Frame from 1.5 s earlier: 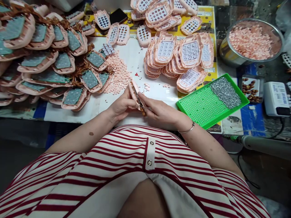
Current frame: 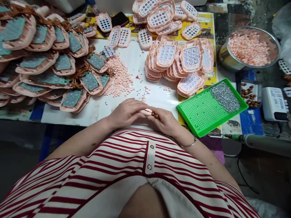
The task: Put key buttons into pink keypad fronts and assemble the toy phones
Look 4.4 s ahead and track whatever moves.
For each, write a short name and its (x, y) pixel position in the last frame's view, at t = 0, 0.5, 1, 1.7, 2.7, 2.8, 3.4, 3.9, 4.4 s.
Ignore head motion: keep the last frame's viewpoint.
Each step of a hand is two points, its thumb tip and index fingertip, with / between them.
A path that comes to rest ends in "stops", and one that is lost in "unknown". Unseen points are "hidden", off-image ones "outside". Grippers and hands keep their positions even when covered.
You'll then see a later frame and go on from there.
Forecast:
pink toy phone with brown antlers: (146, 112) (148, 113) (149, 111) (144, 111) (145, 100) (147, 100) (144, 108) (142, 111) (145, 106)
left hand: (145, 113)/(148, 108) (150, 114)/(150, 110) (145, 111)/(152, 107) (146, 117)/(150, 107) (156, 113)/(151, 84) (153, 112)/(153, 91) (150, 108)/(146, 99) (144, 114)/(151, 94) (150, 119)/(148, 95)
right hand: (150, 116)/(145, 108) (153, 115)/(151, 113) (147, 111)/(150, 107) (154, 113)/(148, 110) (148, 100)/(146, 88) (147, 104)/(145, 92) (147, 105)/(145, 92) (147, 103)/(146, 101) (145, 113)/(143, 98)

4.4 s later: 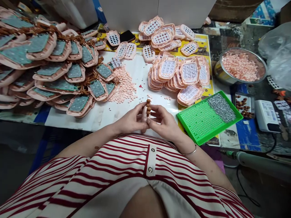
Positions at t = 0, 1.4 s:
pink toy phone with brown antlers: (146, 114) (145, 121)
left hand: (151, 126)/(149, 103) (145, 127)/(151, 111)

